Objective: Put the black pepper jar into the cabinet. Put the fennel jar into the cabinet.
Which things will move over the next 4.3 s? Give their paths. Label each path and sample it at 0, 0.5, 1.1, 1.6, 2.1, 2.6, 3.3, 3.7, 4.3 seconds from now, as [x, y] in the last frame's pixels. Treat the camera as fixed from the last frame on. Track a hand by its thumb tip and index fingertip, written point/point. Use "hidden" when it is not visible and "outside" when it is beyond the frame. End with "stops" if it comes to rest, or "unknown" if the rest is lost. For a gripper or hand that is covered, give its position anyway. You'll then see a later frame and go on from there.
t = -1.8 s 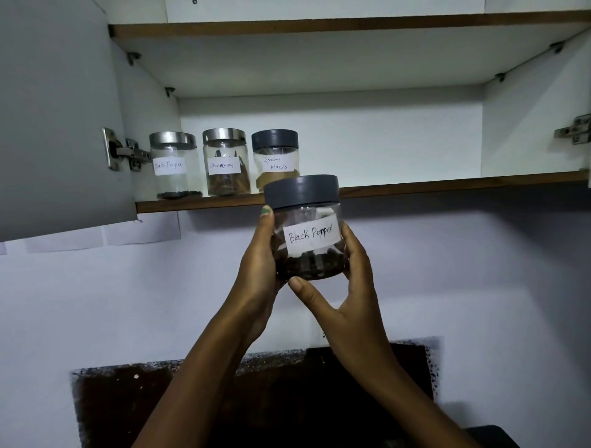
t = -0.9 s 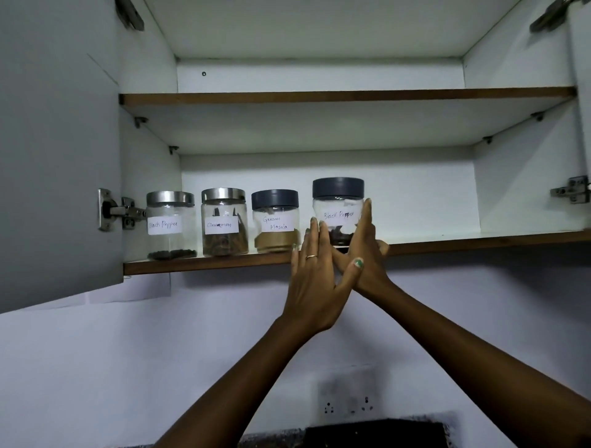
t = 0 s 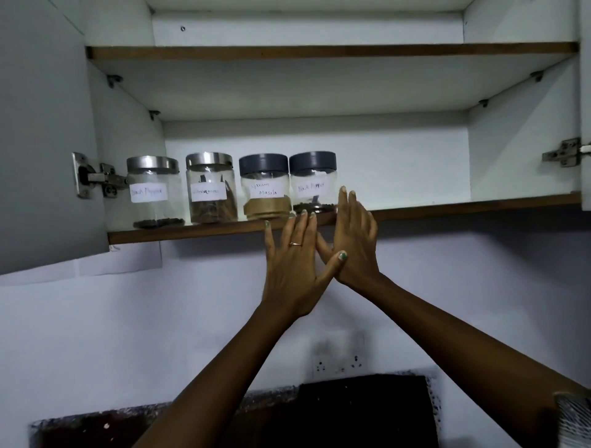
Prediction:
fennel jar with steel lid: hidden outside outside outside outside [363, 317] [336, 275] [357, 259] [380, 174]
left hand: [341, 248]/[314, 208] [415, 395]/[411, 369] outside outside outside/[476, 433] [363, 293]/[329, 272] [319, 257]/[335, 254] [338, 235]/[355, 230] [400, 224]/[360, 179]
right hand: [312, 228]/[341, 189] [444, 386]/[425, 358] outside outside [457, 445]/[463, 408] [376, 263]/[369, 256] [312, 304]/[353, 257] [345, 302]/[373, 231] [357, 197]/[403, 163]

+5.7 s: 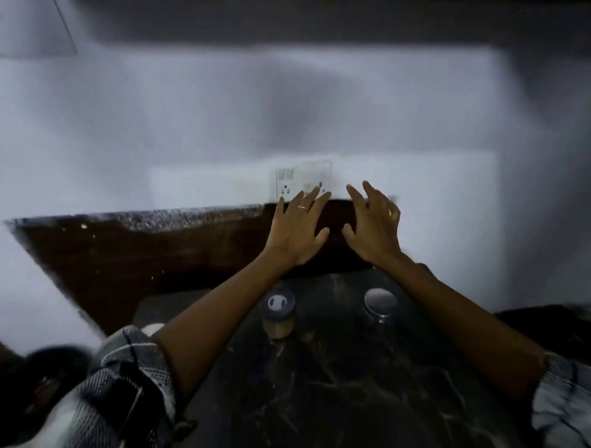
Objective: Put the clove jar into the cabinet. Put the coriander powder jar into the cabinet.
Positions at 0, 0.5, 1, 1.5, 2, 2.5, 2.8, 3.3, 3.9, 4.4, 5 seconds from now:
clove jar with steel lid: [379, 310] [373, 309] [362, 295] [312, 198] [250, 33] [284, 25] outside outside outside stops
left hand: [329, 225]/[327, 188] [358, 336]/[351, 295] [370, 332]/[350, 286] [327, 216]/[297, 182] [241, 36]/[251, 23] [269, 26]/[273, 2] outside outside outside [415, 51]/outside [300, 286]/[292, 247]
right hand: [345, 224]/[352, 186] [361, 324]/[370, 285] [348, 302]/[363, 272] [299, 184]/[316, 158] [279, 72]/[276, 71] [245, 87]/outside [309, 49]/outside outside outside [403, 13]/outside [301, 289]/[314, 250]

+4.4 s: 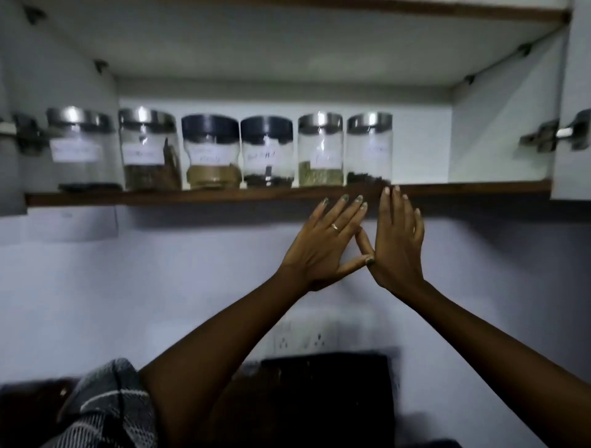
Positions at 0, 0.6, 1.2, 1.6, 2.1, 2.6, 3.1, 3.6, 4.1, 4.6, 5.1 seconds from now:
coriander powder jar with grey lid: outside outside outside outside [243, 354] [249, 273] [247, 255] [275, 257] [406, 190] [443, 143] [428, 154]
left hand: [370, 255]/[363, 206] outside/[284, 432] outside outside [238, 324]/[232, 319] [231, 262]/[245, 250] [216, 240]/[265, 244] [247, 240]/[286, 245] [398, 235]/[372, 188] [449, 209]/[433, 157] [436, 220]/[421, 168]
right hand: [358, 226]/[386, 189] outside/[309, 437] outside outside [270, 367]/[261, 355] [220, 317]/[280, 275] [210, 318]/[282, 242] [241, 315]/[315, 239] [364, 233]/[445, 178] [411, 177]/[471, 136] [404, 185]/[460, 147]

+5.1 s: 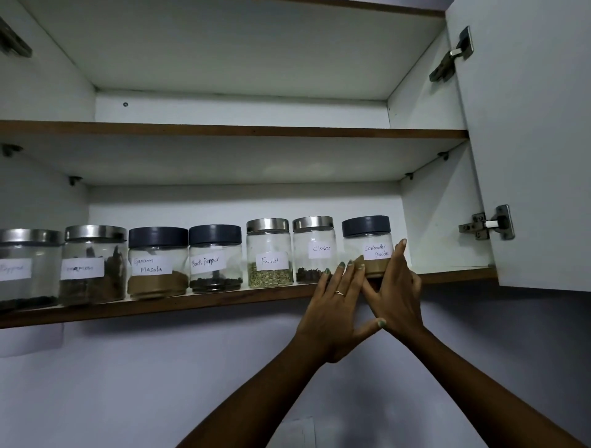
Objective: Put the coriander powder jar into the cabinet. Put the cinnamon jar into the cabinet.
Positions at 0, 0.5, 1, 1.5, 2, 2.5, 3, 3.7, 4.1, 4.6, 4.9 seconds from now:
left hand: [384, 315]/[363, 261] [384, 325]/[368, 270] [308, 428]/[298, 370] outside unknown
right hand: [354, 275]/[399, 238] [360, 282]/[391, 246] [302, 380]/[296, 358] outside unknown

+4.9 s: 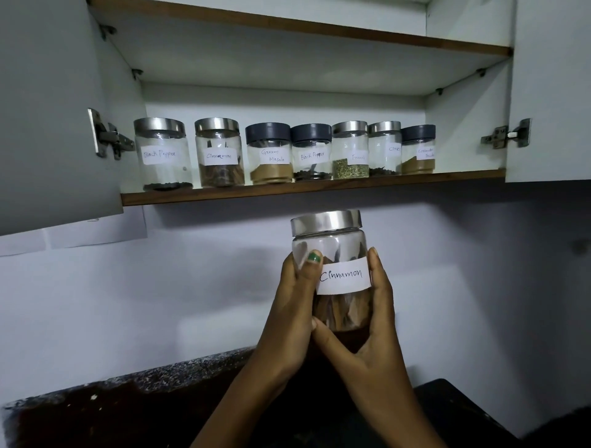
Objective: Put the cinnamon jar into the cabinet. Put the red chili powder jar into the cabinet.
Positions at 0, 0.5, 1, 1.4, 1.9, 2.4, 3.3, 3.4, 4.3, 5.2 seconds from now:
cinnamon jar with steel lid: [332, 271] [464, 176] [478, 142] [453, 147] stops
red chili powder jar: outside outside outside outside outside outside outside outside [315, 264] [369, 197]
left hand: [321, 260]/[330, 240] [480, 220]/[434, 177] [488, 191]/[466, 156] [468, 199]/[452, 164] [439, 220]/[436, 205] [291, 333]/[285, 330] outside outside [320, 242]/[306, 238] [343, 171]/[366, 183]
right hand: [308, 328]/[369, 250] [429, 209]/[483, 165] [454, 162]/[493, 136] [441, 168]/[469, 145] [417, 211]/[416, 197] [291, 331]/[277, 315] outside outside [348, 274]/[326, 272] [395, 222]/[400, 195]

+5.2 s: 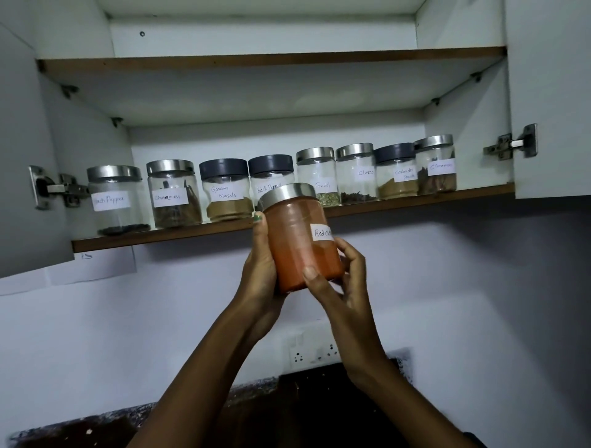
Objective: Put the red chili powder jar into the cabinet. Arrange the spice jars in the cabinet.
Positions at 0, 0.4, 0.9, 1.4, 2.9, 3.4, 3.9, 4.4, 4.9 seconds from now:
red chili powder jar: [301, 238] [331, 234] [452, 206] [513, 148] [467, 162] hidden hidden hidden hidden
left hand: [262, 213]/[302, 221] [288, 213]/[327, 222] [430, 215]/[429, 200] [529, 201]/[496, 160] unknown
right hand: [302, 276]/[324, 237] [303, 282]/[362, 217] [424, 243]/[487, 190] [484, 178]/[535, 141] unknown

